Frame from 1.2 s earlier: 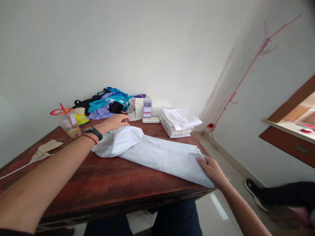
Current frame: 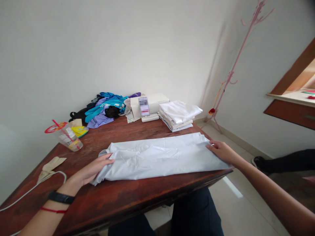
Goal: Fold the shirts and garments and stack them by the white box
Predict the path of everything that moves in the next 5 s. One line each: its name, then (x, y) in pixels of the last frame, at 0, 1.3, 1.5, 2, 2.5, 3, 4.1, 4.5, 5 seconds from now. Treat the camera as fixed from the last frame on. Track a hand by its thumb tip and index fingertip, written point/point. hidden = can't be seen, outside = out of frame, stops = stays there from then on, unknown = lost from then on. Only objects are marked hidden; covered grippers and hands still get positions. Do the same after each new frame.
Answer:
left hand: (116, 158)/(117, 155) (130, 148)/(130, 144) (130, 150)/(129, 147) (132, 135)/(132, 137) (133, 140)/(127, 133) (133, 143)/(129, 143) (135, 157)/(140, 155) (148, 183)/(156, 169) (134, 156)/(139, 154)
right hand: (206, 145)/(207, 149) (175, 164)/(170, 150) unknown

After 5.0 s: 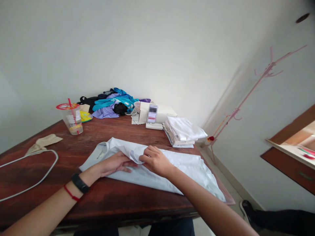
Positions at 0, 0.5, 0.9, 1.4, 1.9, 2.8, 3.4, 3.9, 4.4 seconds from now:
pale blue-white collared shirt: (154, 170) (153, 170) (153, 170) (153, 169) (153, 167) (158, 168) (160, 166) (159, 168) (158, 168)
left hand: (135, 159)/(139, 158) (123, 139)/(132, 158) (125, 151)/(130, 152) (129, 156)/(127, 154) (133, 164)/(129, 152) (129, 163)/(121, 147) (141, 167)/(146, 155) (136, 170)/(137, 152) (136, 170)/(136, 151)
right hand: (141, 163)/(141, 162) (150, 162)/(143, 163) (147, 163)/(147, 154) (153, 155)/(150, 155) (150, 163)/(140, 154) (150, 167)/(145, 160) (150, 161)/(146, 161) (148, 164)/(144, 158) (145, 174)/(143, 156)

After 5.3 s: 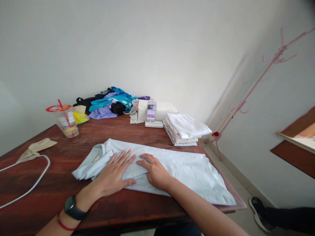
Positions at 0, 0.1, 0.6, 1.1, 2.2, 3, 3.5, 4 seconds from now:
pale blue-white collared shirt: (154, 170) (153, 171) (152, 170) (152, 170) (155, 171) (155, 168) (153, 169) (146, 179)
left hand: (133, 180)/(135, 156) (131, 174)/(133, 155) (127, 170)/(122, 152) (123, 174)/(120, 152) (139, 188)/(145, 156) (184, 211)/(182, 181) (180, 197)/(182, 176) (159, 207)/(166, 195)
right hand: (149, 171)/(136, 163) (150, 172)/(136, 161) (140, 176)/(138, 160) (143, 174)/(139, 160) (189, 170)/(187, 162) (198, 160)/(195, 159) (194, 151)/(192, 150) (182, 149)/(174, 144)

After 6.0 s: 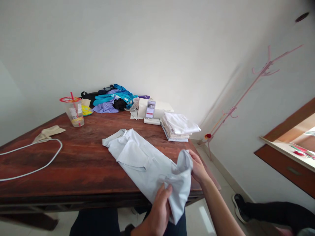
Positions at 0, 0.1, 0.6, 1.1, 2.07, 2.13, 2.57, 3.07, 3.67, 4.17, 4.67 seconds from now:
pale blue-white collared shirt: (152, 168) (150, 167) (145, 165) (142, 166) (141, 162) (141, 162) (140, 176) (135, 167) (134, 157) (134, 159) (132, 160)
left hand: (170, 183)/(177, 177) (157, 175)/(163, 169) (147, 175)/(146, 169) (129, 182)/(129, 166) (135, 179)/(143, 165) (134, 177)/(142, 164) (117, 184)/(135, 172) (117, 171)/(120, 170) (117, 168)/(115, 156) (120, 158)/(115, 148) (120, 154)/(112, 143)
right hand: (186, 154)/(185, 160) (174, 149)/(177, 155) (165, 149)/(164, 154) (158, 151)/(158, 145) (167, 162)/(161, 148) (165, 165)/(161, 147) (153, 175)/(146, 166) (152, 166)/(148, 167) (151, 154)/(151, 160) (151, 156)/(155, 146) (149, 161)/(149, 155)

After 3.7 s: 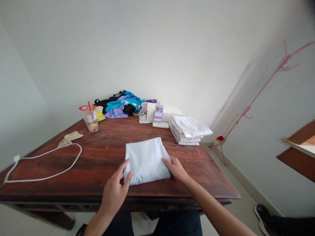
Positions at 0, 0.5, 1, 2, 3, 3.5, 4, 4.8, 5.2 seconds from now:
pale blue-white collared shirt: (147, 161) (146, 162) (144, 164) (144, 168) (144, 165) (147, 173) (154, 162) (191, 110) (191, 123)
left hand: (132, 172)/(128, 160) (134, 161)/(128, 152) (133, 157)/(125, 147) (145, 154)/(146, 145) (146, 148)/(143, 140) (147, 155)/(144, 150) (158, 142)/(154, 139) (149, 142)/(151, 143) (148, 142)/(150, 144)
right hand: (162, 158)/(162, 163) (163, 160)/(166, 150) (161, 164)/(160, 159) (147, 153)/(148, 143) (153, 150)/(153, 142) (160, 157)/(158, 154) (167, 151)/(163, 151) (197, 104)/(194, 107) (194, 121)/(193, 124)

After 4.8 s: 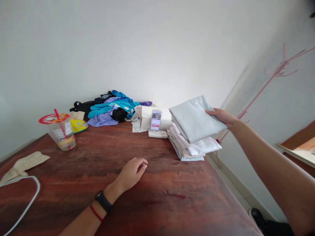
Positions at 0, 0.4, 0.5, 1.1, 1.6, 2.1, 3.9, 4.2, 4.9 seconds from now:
pale blue-white collared shirt: (196, 119) (194, 133) (193, 133) (196, 131) stops
right hand: (205, 113)/(200, 116) (198, 131)/(197, 135) (199, 129)/(198, 132) (157, 165)/(152, 164) (156, 168)/(151, 167) (157, 166)/(153, 168) unknown

